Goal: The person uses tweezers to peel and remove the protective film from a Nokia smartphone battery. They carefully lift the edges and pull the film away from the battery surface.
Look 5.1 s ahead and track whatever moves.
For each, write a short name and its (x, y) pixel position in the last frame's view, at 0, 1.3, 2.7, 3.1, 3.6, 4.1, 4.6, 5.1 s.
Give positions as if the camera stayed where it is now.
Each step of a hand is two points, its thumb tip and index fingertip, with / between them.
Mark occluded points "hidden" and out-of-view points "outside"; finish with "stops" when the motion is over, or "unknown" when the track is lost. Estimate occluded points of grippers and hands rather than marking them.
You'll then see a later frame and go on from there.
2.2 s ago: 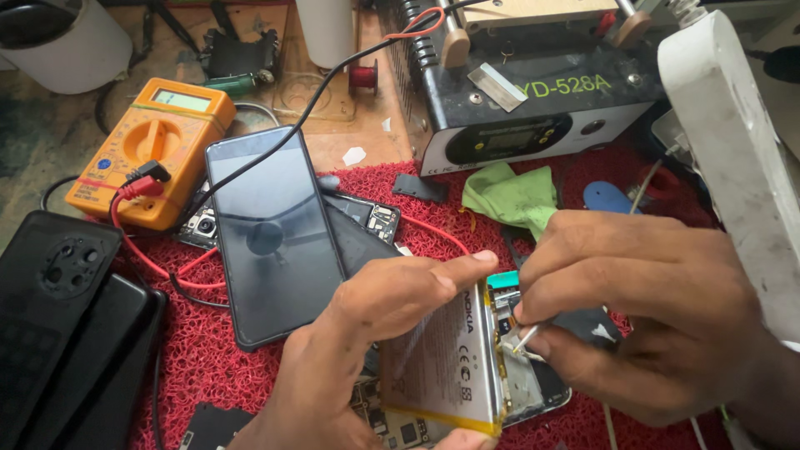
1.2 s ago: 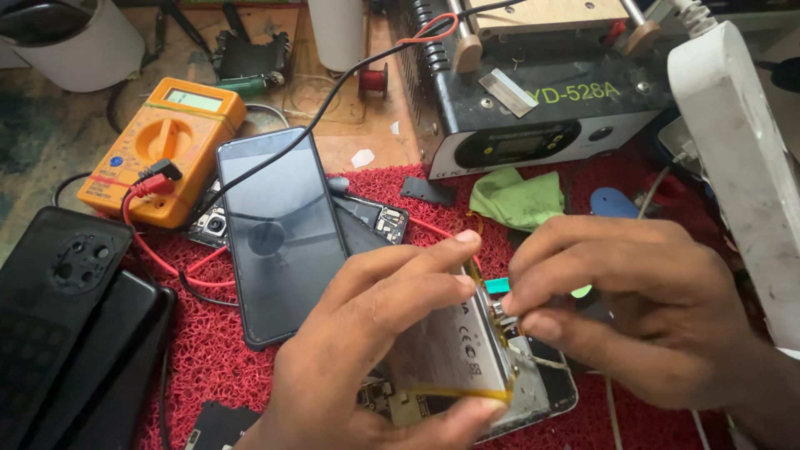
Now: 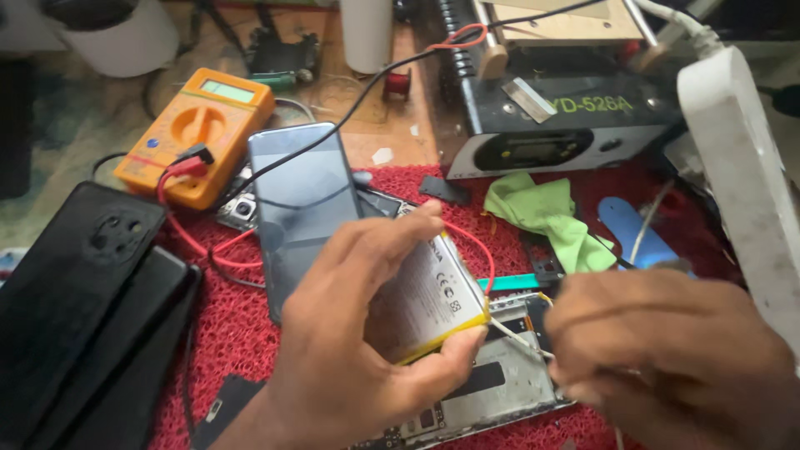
Nokia battery with yellow edges: (422, 295) (495, 328) (508, 309) (504, 318) (499, 313) (494, 317) (482, 330) (477, 318)
metal tweezers: hidden (574, 326) (502, 208) stops
left hand: (490, 344)/(446, 217) (508, 359)/(500, 260) (520, 371)/(518, 276) (519, 377)/(506, 300) (498, 359)/(490, 312) (478, 349)/(497, 319) (467, 358)/(462, 321) (470, 365)/(482, 324)
right hand: (545, 369)/(552, 346) (535, 317)/(540, 306) (512, 367)/(489, 235) (524, 365)/(481, 242) (521, 365)/(484, 251) (514, 369)/(476, 256) (504, 369)/(462, 257) (481, 368)/(471, 257)

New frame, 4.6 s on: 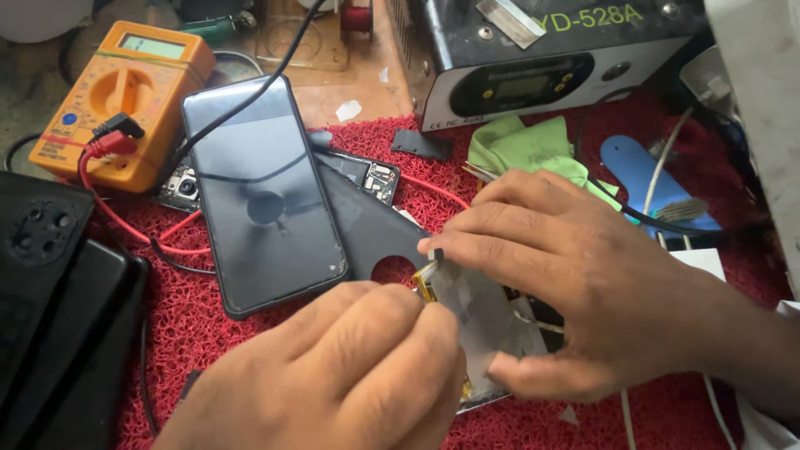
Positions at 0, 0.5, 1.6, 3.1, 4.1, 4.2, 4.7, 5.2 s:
Nokia battery with yellow edges: (465, 323) (458, 311) (476, 264) (472, 324) (476, 316) stops
left hand: (449, 357)/(436, 320) (449, 368)/(458, 324) (444, 323)/(431, 310) (474, 356)/(482, 331) (497, 355)/(452, 350) (498, 354)/(449, 350) (504, 352)/(459, 346) (500, 342)/(460, 341)
right hand: (496, 359)/(440, 240) (469, 361)/(449, 240) (468, 276)/(475, 197) (481, 401)/(416, 269) (496, 396)/(431, 258) (499, 393)/(432, 262) (489, 389)/(426, 276) (478, 381)/(417, 271)

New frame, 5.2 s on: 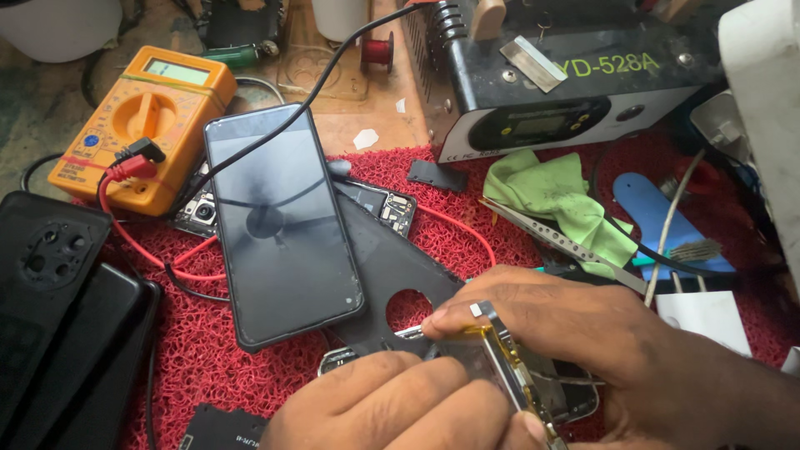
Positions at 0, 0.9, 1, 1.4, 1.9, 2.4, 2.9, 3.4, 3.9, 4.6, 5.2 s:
Nokia battery with yellow edges: (502, 373) (494, 368) (495, 368) (499, 367) (489, 364) (480, 390) (484, 391) (479, 392) (483, 391) (452, 392) (449, 381)
left hand: (530, 399)/(488, 399) (511, 392)/(505, 401) (512, 391)/(502, 401) (505, 400)/(533, 387) (513, 428)/(471, 286) (476, 441)/(497, 321) outside/(495, 317) outside/(496, 322) (484, 432)/(491, 305) (429, 401)/(491, 339) (450, 399)/(491, 343)
right hand: (509, 444)/(436, 317) outside/(428, 315) outside/(429, 316) (519, 448)/(438, 305) (505, 404)/(476, 293) (540, 348)/(546, 328) (561, 376)/(557, 352) (542, 371)/(554, 350) (532, 341)/(554, 318) (521, 375)/(542, 355) (520, 372)/(536, 357)

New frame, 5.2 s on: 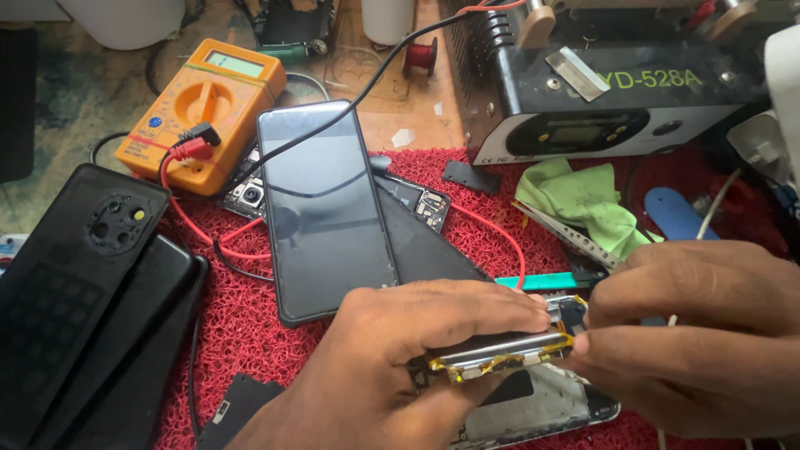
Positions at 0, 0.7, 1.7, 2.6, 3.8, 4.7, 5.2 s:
Nokia battery with yellow edges: (498, 354) (497, 345) (508, 336) (542, 394) (539, 363) (535, 363) (528, 356)
metal tweezers: (572, 238) (572, 238) (588, 238) (616, 363) (600, 345) (600, 353) (585, 356)
left hand: (495, 372)/(542, 321) (472, 374)/(528, 319) (522, 356)/(557, 296) (519, 408)/(561, 326) (505, 365)/(527, 292) (505, 361)/(527, 292) (525, 390)/(551, 317)
right hand: (558, 357)/(581, 340) (560, 360)/(582, 329) (574, 270)/(591, 230) (640, 365)/(612, 319) (623, 346)/(608, 307) (614, 352)/(607, 319) (594, 354)/(597, 314)

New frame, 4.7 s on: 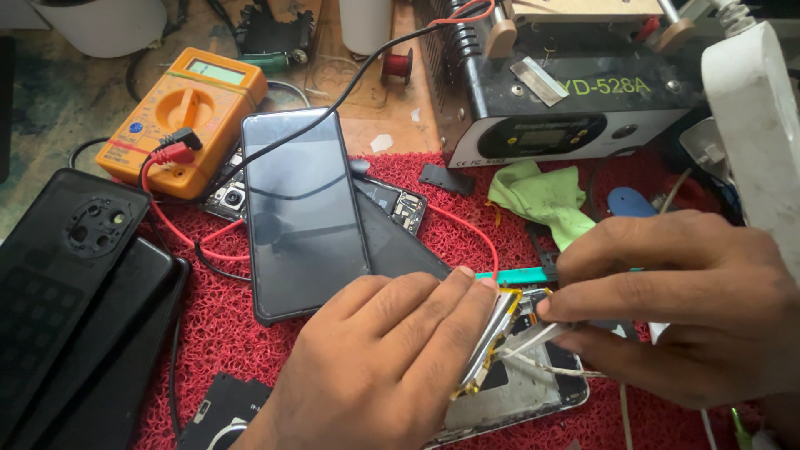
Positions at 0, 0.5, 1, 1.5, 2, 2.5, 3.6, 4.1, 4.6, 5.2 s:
Nokia battery with yellow edges: (488, 342) (480, 336) (488, 350) (488, 358) (479, 352) (462, 314) (443, 302) (472, 309) (503, 340) (498, 327)
metal tweezers: (545, 333) (530, 335) (549, 349) (548, 357) (536, 351) (513, 328) (492, 332) (633, 272) (665, 410) (647, 412)
left hand: (463, 343)/(480, 279) (479, 368)/(498, 299) (463, 382)/(499, 299) (457, 396)/(504, 311) (460, 375)/(500, 301) (477, 336)/(486, 274) (465, 307)/(455, 249) (491, 313)/(486, 268) (493, 352)/(506, 281) (542, 403)/(507, 273)
right hand: (563, 334)/(555, 303) (545, 336)/(545, 299) (575, 350)/(558, 317) (567, 357)/(560, 322) (550, 358)/(538, 318) (517, 338)/(532, 295) (501, 353)/(497, 318) (599, 269)/(629, 232) (562, 379)/(532, 316) (558, 384)/(533, 327)

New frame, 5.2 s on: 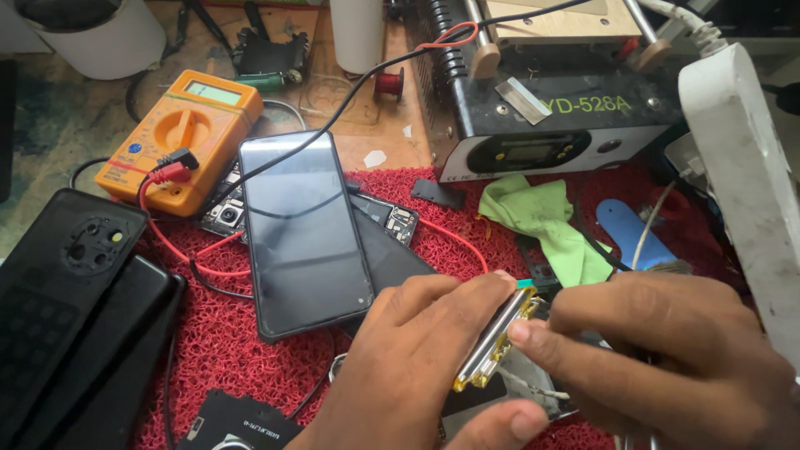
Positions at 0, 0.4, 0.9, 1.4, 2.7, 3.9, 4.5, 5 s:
Nokia battery with yellow edges: (492, 337) (497, 341) (443, 350) (448, 352) (450, 374) (453, 377) (448, 371) (447, 364)
metal tweezers: (638, 419) (626, 419) (621, 292) (511, 333) (482, 375) (489, 384) (480, 381) (482, 377)
left hand: (536, 411)/(501, 285) (538, 392)/(502, 284) (475, 381)/(470, 276) (470, 395)/(463, 277) (475, 408)/(454, 294) (476, 400)/(442, 286) (474, 394)/(442, 287) (472, 391)/(440, 278)
right hand: (553, 392)/(526, 337) (530, 349)/(527, 315) (543, 311)/(541, 234) (516, 344)/(516, 310) (515, 375)/(498, 344) (501, 393)/(506, 361) (511, 389)/(487, 355) (508, 403)/(504, 369)

